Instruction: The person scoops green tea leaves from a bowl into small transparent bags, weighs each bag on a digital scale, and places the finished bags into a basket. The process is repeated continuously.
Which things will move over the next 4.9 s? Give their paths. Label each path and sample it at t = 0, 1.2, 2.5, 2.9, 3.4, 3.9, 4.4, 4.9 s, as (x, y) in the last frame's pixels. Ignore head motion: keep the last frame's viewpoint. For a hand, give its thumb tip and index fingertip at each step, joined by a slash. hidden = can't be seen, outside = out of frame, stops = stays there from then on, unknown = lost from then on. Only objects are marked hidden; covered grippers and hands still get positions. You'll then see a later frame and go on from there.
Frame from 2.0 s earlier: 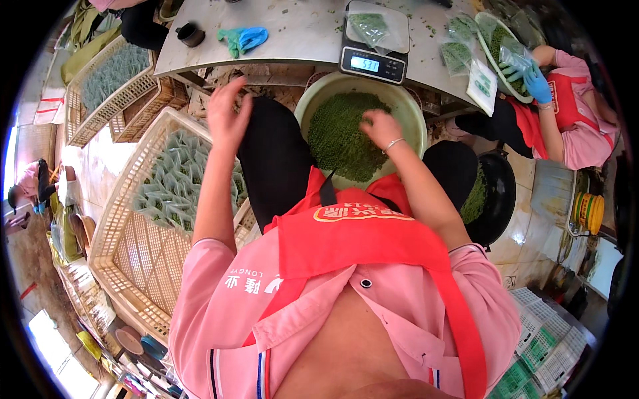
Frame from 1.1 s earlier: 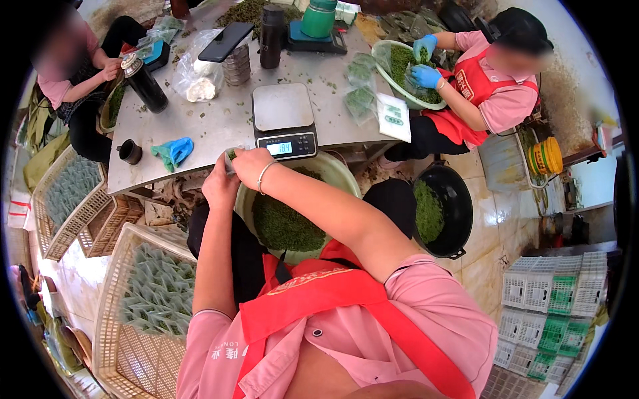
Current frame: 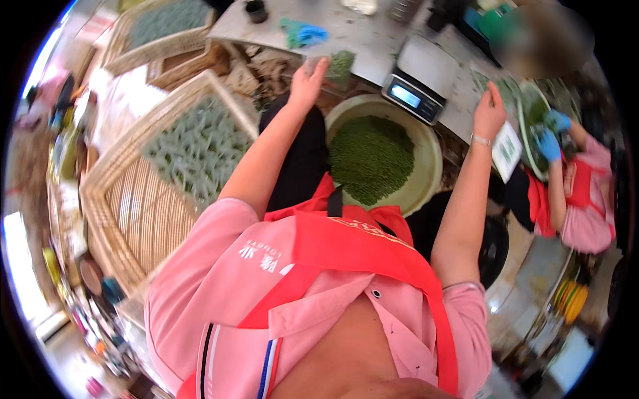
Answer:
small clear bag of green leaves: (486, 84) (423, 69) (423, 69) (423, 69) (362, 68) (367, 78) (363, 76) (208, 93)
small clear bag of green leaves: (490, 116) (490, 116) (490, 116) (490, 116) (490, 116) (490, 116) (487, 117) (424, 64)
left hand: (325, 60)/(328, 61) (147, 150)/(133, 159) (362, 127)/(364, 126) (338, 63)/(340, 62) (359, 86)/(349, 69) (354, 90)/(358, 70) (365, 80)/(354, 66) (204, 98)/(197, 90)
right hand: (486, 91)/(488, 83) (375, 160)/(385, 149) (431, 122)/(429, 115) (430, 110)/(430, 99) (373, 78)/(370, 75) (365, 98)/(358, 92) (480, 131)/(493, 126) (428, 85)/(424, 76)

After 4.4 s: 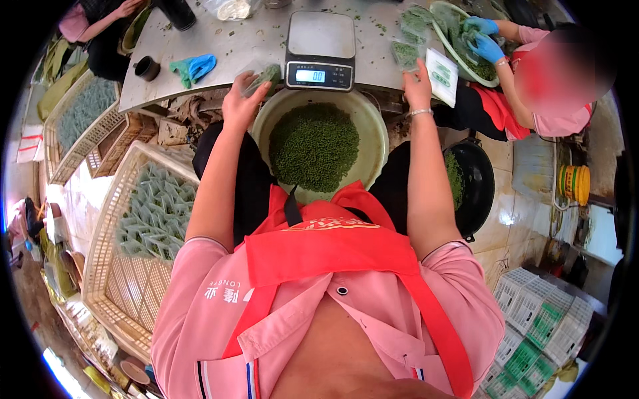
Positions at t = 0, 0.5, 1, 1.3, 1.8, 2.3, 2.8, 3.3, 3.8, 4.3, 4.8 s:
small clear bag of green leaves: (264, 79) (135, 169) (145, 251) hidden hidden hidden hidden hidden hidden hidden hidden
small clear bag of green leaves: (405, 55) (314, 37) (312, 42) (312, 42) (312, 42) (311, 40) (319, 53) (319, 53) (319, 53) (316, 48) (313, 43)
clump of green leaves: hidden hidden hidden hidden hidden hidden (333, 75) (296, 134) (318, 118) hidden hidden
left hand: (266, 82)/(252, 74) (135, 174)/(128, 169) (155, 249)/(153, 260) (146, 244)/(130, 261) (275, 138)/(274, 130) (285, 140)/(283, 134) (293, 140)/(292, 133) (303, 140)/(304, 128) (300, 139)/(300, 139) stops
right hand: (405, 71)/(416, 61) (328, 55)/(321, 49) (314, 155)/(311, 145) (317, 178)/(312, 172) (323, 146)/(322, 142) (323, 74)/(314, 52) (329, 91)/(332, 88) (313, 128)/(310, 125) (331, 120)/(329, 116) (318, 76)/(323, 56) (344, 80)/(346, 64)

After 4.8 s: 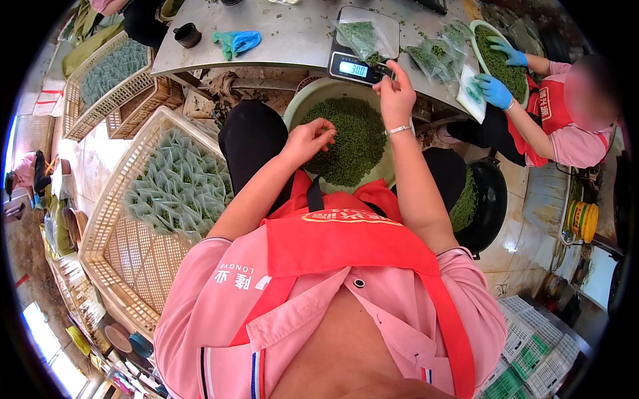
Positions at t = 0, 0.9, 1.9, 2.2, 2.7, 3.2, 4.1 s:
small clear bag of green leaves: (361, 39) (361, 39) (361, 39) (357, 33) (309, 59) (307, 65) (296, 69)
small clear bag of green leaves: (440, 56) (440, 56) (440, 56) (440, 56) (440, 56) (440, 56) (432, 45)
left hand: (332, 133)/(331, 131) (334, 135)/(333, 133) (296, 73)/(297, 71) (302, 74)/(296, 69) (305, 70)/(298, 55) (303, 81)/(299, 60) (286, 67)/(287, 62)
right hand: (384, 79)/(387, 64) (356, 158)/(362, 155) (377, 85)/(377, 75) (361, 55)/(359, 48) (314, 76)/(313, 75) (310, 89)/(306, 84) (431, 32)/(428, 30)

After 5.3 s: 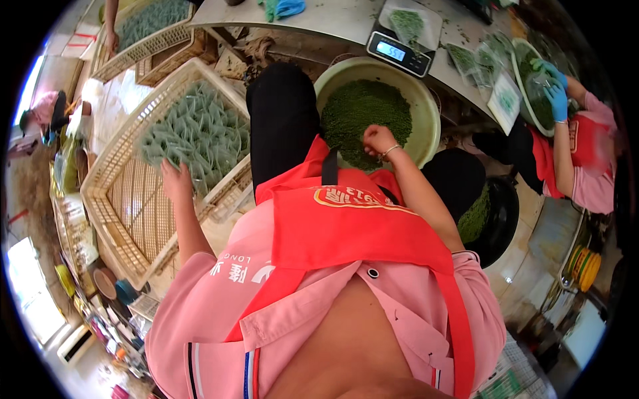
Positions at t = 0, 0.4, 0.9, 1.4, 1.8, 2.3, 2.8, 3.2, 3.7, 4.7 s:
small clear bag of green leaves: (407, 26) (407, 26) (407, 26) (407, 26) (407, 26) (407, 26) (407, 26) (411, 27) (355, 39) (347, 42)
left hand: (185, 160)/(171, 157) (326, 83)/(332, 74) (350, 101)/(355, 93) (370, 112)/(371, 107) (367, 107)/(367, 107) (365, 101)/(364, 95) (335, 43)/(334, 40) (345, 44)/(342, 42) (346, 52)/(341, 37) (343, 39)/(338, 31)
right hand: (365, 143)/(367, 144) (402, 99)/(402, 94) (408, 67)/(411, 59) (379, 108)/(380, 105) (377, 107)/(378, 104) (400, 87)/(404, 78) (407, 75)/(413, 77) (412, 56)/(413, 45) (354, 54)/(352, 50) (468, 61)/(469, 56)

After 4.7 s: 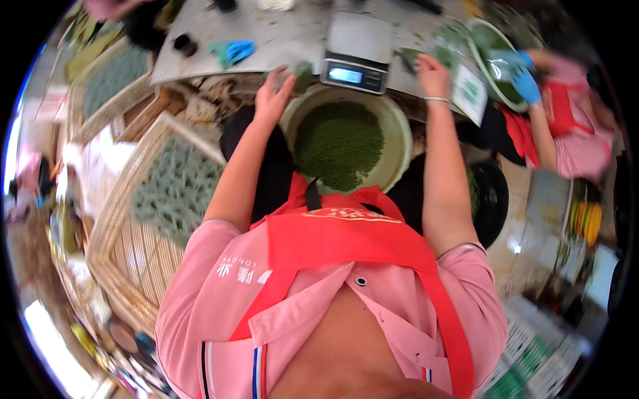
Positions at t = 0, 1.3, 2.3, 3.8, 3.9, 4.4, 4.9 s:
small clear bag of green leaves: (298, 77) (179, 232) hidden hidden hidden hidden hidden
small clear bag of green leaves: (412, 60) (360, 44) stops
left hand: (293, 77)/(287, 67) (190, 228)/(179, 227) (318, 133)/(319, 121) (322, 129)/(324, 128) (321, 125)/(324, 124) (275, 69)/(282, 78) (287, 75)/(289, 80)
right hand: (420, 60)/(420, 54) (343, 175)/(344, 173) (351, 101)/(353, 98) (359, 82)/(363, 88) (356, 97)/(361, 106) (365, 86)/(369, 76) (358, 69)/(360, 59)

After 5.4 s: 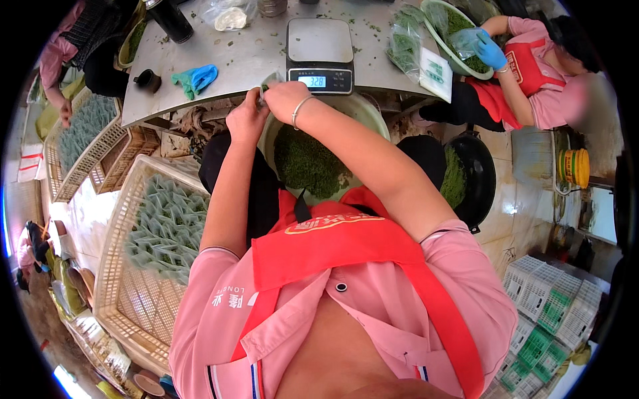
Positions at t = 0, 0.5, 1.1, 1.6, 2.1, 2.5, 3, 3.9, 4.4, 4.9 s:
small clear bag of green leaves: (269, 88) (270, 94) (262, 92) (142, 220) (186, 277) hidden hidden hidden hidden hidden
small clear bag of green leaves: hidden (411, 22) (403, 25) (317, 51) (317, 51) (317, 51) (314, 53) stops
clump of green leaves: hidden hidden hidden hidden hidden hidden hidden (307, 140) (317, 125) (326, 73)
left hand: (265, 104)/(256, 90) (269, 108)/(259, 90) (260, 94)/(252, 89) (143, 230)/(138, 224) (192, 282)/(192, 286) (187, 238)/(171, 232) (276, 137)/(275, 127) (306, 146)/(305, 135) (305, 146)/(305, 142) (302, 146)/(304, 144)
right hand: (273, 105)/(271, 102) (277, 115)/(268, 108) (403, 30)/(397, 22) (332, 103)/(330, 96) (334, 188)/(336, 181) (323, 167)/(323, 166) (338, 87)/(329, 69) (314, 138)/(312, 134) (334, 122)/(330, 118) (333, 82)/(330, 67)

